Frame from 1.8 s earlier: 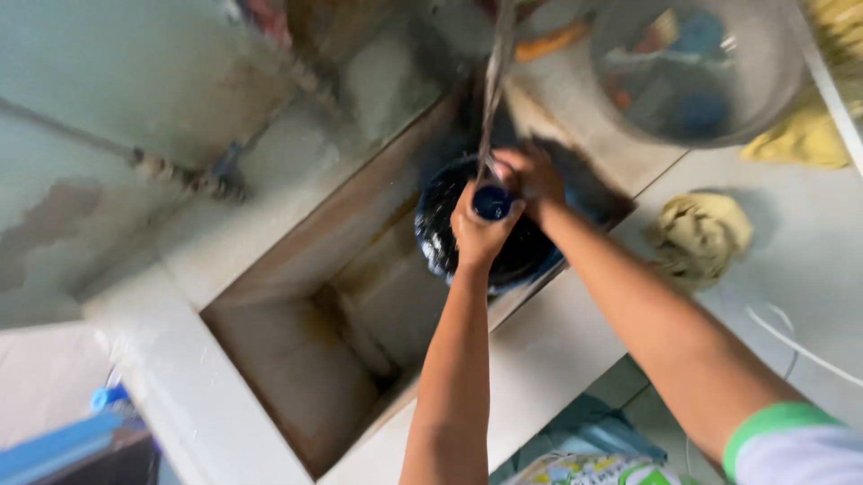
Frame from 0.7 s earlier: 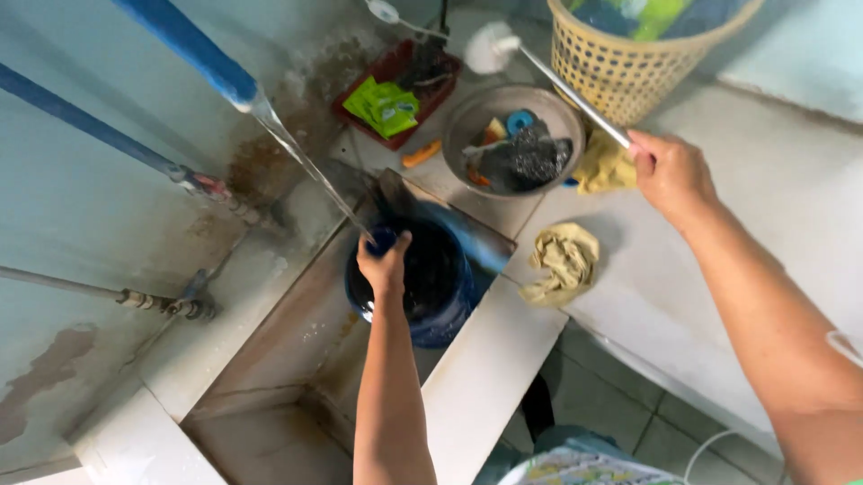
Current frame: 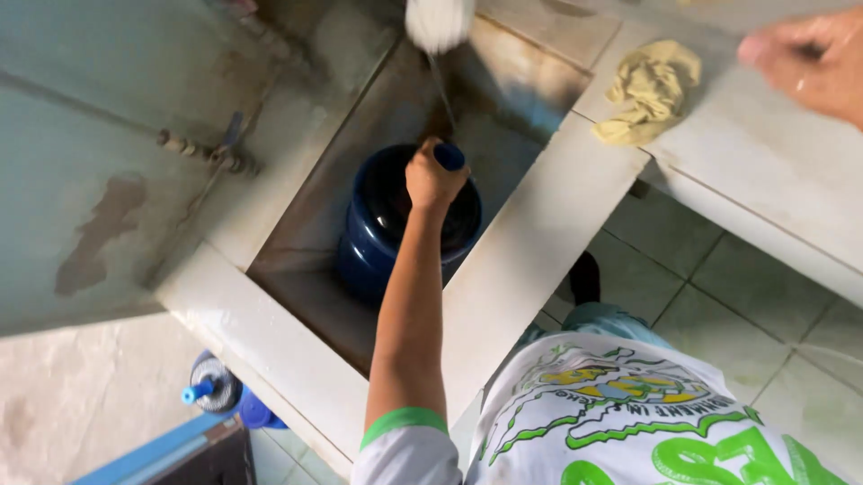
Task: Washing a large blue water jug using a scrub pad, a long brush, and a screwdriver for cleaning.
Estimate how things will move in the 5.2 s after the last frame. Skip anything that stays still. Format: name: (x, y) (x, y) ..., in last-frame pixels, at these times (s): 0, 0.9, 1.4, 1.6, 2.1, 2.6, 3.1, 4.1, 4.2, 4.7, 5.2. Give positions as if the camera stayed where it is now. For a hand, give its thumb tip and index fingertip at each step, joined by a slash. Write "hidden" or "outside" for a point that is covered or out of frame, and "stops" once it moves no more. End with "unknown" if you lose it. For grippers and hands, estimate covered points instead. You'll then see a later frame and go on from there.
large blue water jug: (402, 222) (390, 242) (390, 245) (396, 249) (398, 250) (404, 251) (401, 257) (245, 352) (251, 357) (238, 390) (222, 400)
long bottle brush with white head: (440, 22) (605, 137) (640, 82) (649, 97) (643, 108) (636, 51) (427, 115) (330, 293) (327, 307) (318, 340) (319, 349)
left hand: (465, 168)/(443, 147) (470, 191)/(448, 167) (462, 180)/(441, 164) (466, 173)/(439, 165) (457, 168)/(436, 161) (457, 161)/(425, 158) (436, 190)/(399, 179) (385, 265)/(364, 248) (401, 272)/(374, 258) (405, 311)/(371, 305) (410, 359)/(373, 352)
right hand: (753, 52)/(748, 43) (635, 138)/(651, 154) (608, 95)/(627, 90) (600, 100)/(635, 116) (583, 120)/(615, 132) (555, 72)/(593, 88) (390, 180)/(388, 166) (397, 246)/(396, 230) (411, 264)/(414, 252) (416, 299)/(426, 290) (411, 331)/(420, 315)

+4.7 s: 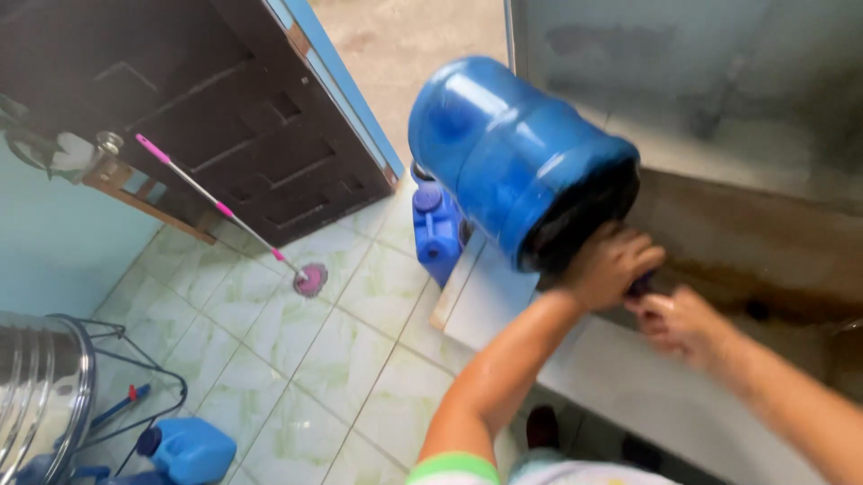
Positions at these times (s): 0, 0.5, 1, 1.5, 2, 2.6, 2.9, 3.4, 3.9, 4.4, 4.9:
large blue water jug: (523, 167) (529, 159) (512, 174) (523, 161) (526, 160) (512, 164) (518, 156) (514, 161) (518, 171) (536, 170) (546, 166)
long bottle brush with white head: (566, 220) (565, 224) (567, 221) (557, 222) (562, 230) (610, 281) (588, 249) (614, 283) (617, 286) (583, 242) (580, 235)
left hand: (650, 299)/(652, 264) (610, 317)/(626, 283) (637, 237)/(631, 241) (591, 246)/(602, 250) (614, 240)/(614, 240) (599, 232)/(600, 235) (590, 231)/(601, 239) (600, 232)/(605, 240) (604, 237)/(603, 241) (625, 248)/(625, 251) (615, 242)/(623, 250)
right hand: (638, 302)/(651, 311) (610, 307)/(623, 311) (666, 292)/(670, 287) (607, 319)/(619, 330) (632, 318)/(649, 326) (677, 380)/(691, 381) (651, 361)/(674, 369) (686, 399)/(699, 398) (679, 396)/(691, 400) (639, 346)/(656, 349) (630, 338)/(644, 345)

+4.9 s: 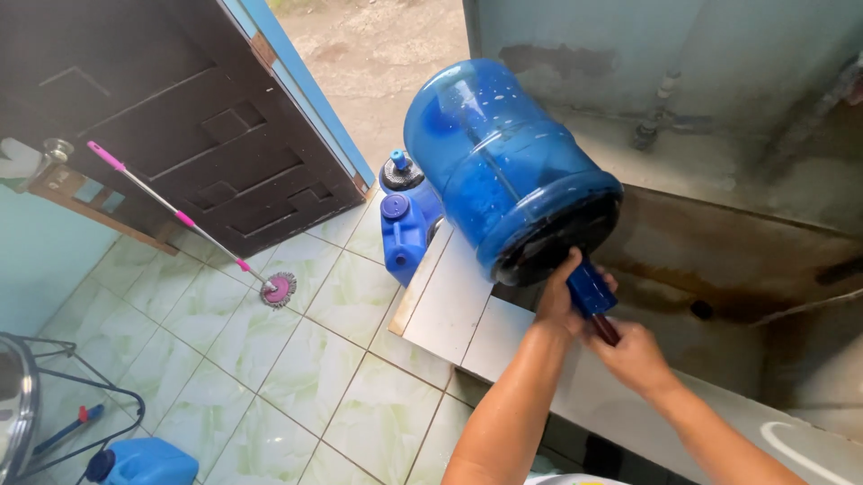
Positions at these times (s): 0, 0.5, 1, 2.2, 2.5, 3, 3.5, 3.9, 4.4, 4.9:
large blue water jug: (512, 175) (500, 170) (497, 174) (470, 173) (470, 165) (467, 166) (460, 171) (461, 163) (457, 168) (465, 166)
long bottle brush with white head: (546, 242) (581, 280) (548, 249) (582, 274) (570, 279) (563, 274) (566, 278) (591, 262) (608, 272) (573, 277)
left hand: (577, 249)/(585, 256) (585, 237)/(584, 240) (593, 249)/(588, 252) (569, 228)/(567, 230) (557, 223)/(558, 226) (553, 226)/(556, 229) (547, 220)/(550, 225) (553, 204)/(549, 210) (540, 201)/(541, 208) (549, 225)/(552, 228)
right hand: (593, 341)/(606, 348) (622, 374)/(626, 392) (606, 335)/(628, 353) (696, 359)/(703, 361) (641, 382)/(654, 396) (625, 371)/(651, 398) (620, 378)/(639, 402) (714, 347)/(718, 343) (739, 357)/(751, 371) (646, 368)/(666, 390)

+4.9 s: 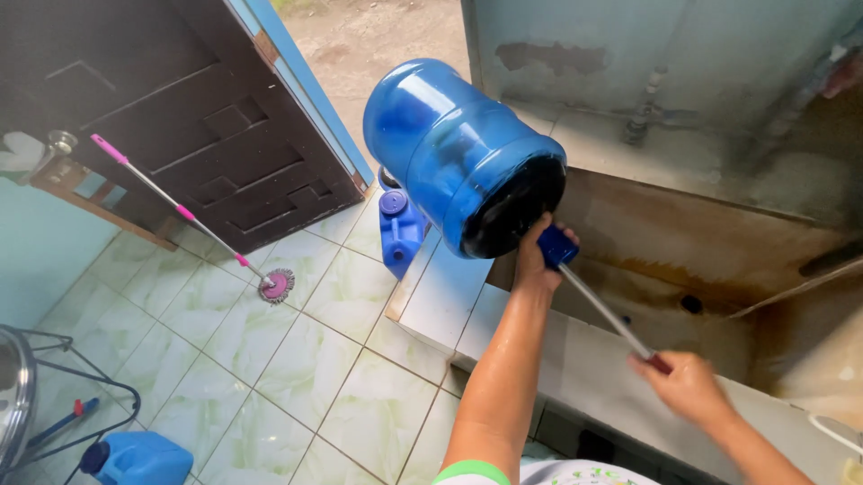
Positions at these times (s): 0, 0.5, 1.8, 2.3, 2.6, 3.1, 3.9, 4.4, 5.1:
long bottle brush with white head: (566, 272) (577, 280) (580, 270) (556, 266) (558, 271) (561, 272) (563, 264) (581, 288) (579, 276)
right hand: (633, 361)/(651, 384) (652, 372)/(661, 382) (651, 376)/(669, 398) (621, 355)/(636, 366) (615, 365)/(634, 385) (629, 352)/(648, 372) (672, 326)/(676, 337) (662, 378)/(683, 393) (677, 347)/(690, 360)

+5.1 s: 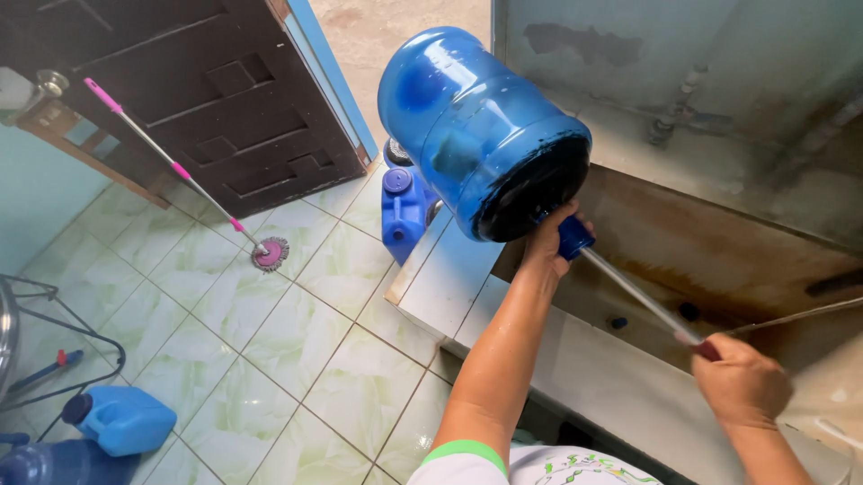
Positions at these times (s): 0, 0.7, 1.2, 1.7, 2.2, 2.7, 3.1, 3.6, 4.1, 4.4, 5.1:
large blue water jug: (485, 136) (483, 133) (481, 137) (471, 132) (474, 129) (461, 137) (471, 130) (469, 129) (469, 120) (472, 138) (457, 139)
long bottle brush with white head: (593, 259) (581, 254) (583, 246) (583, 252) (605, 263) (607, 264) (611, 283) (666, 257) (605, 290) (635, 290) (619, 277)
left hand: (576, 202)/(574, 204) (565, 205)/(569, 202) (562, 197)/(566, 201) (546, 196)/(550, 199) (546, 178)/(550, 184) (552, 175)/(547, 177) (538, 186)/(548, 191) (561, 172)/(560, 178) (536, 206)/(553, 197) (562, 194)/(561, 199) (550, 197)/(557, 193)
right hand: (689, 337)/(700, 351) (635, 349)/(653, 370) (649, 329)/(671, 348) (664, 336)/(693, 352) (664, 336)/(685, 358) (662, 322)/(680, 346) (641, 344)/(660, 370) (738, 290)/(759, 318) (638, 359)/(653, 382) (703, 343)/(716, 366) (670, 341)/(697, 374)

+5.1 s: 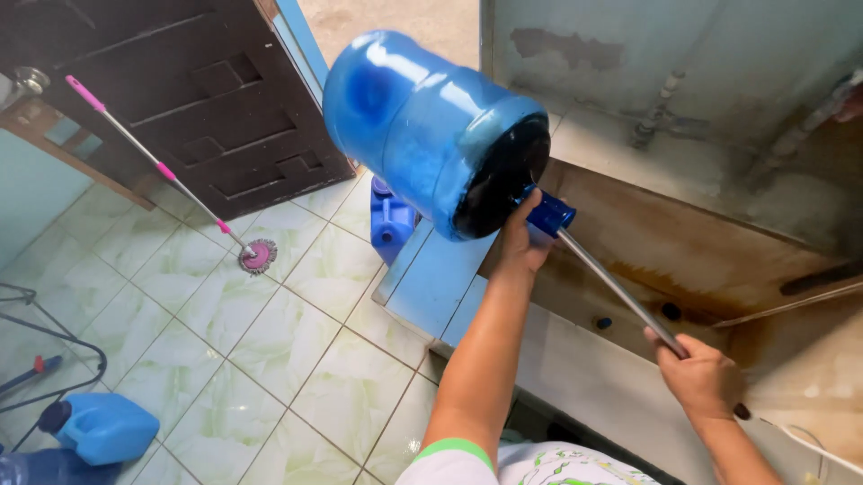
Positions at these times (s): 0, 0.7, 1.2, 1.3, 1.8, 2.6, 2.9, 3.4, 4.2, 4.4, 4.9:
large blue water jug: (441, 136) (440, 148) (448, 129) (445, 153) (437, 136) (437, 160) (462, 126) (478, 134) (485, 135) (475, 146) (478, 141)
long bottle brush with white head: (600, 272) (620, 266) (594, 286) (601, 294) (630, 274) (605, 278) (616, 273) (610, 288) (629, 276) (595, 300) (605, 291)
left hand: (533, 193)/(540, 190) (541, 189)/(542, 197) (540, 211)/(545, 202) (543, 203)/(543, 207) (530, 188)/(533, 194) (542, 190)/(543, 197) (551, 192)/(555, 198) (564, 203)/(563, 207) (579, 204)/(578, 210) (570, 213)/(570, 217) (570, 200)/(570, 205)
right hand: (649, 334)/(675, 365) (690, 295)/(717, 332) (630, 351)/(645, 373) (643, 342)/(668, 369) (697, 300)/(719, 337) (653, 331)/(679, 361) (677, 327)/(692, 351) (637, 332)/(657, 353) (693, 314)/(698, 332) (624, 347)/(639, 358) (631, 351)/(639, 364)

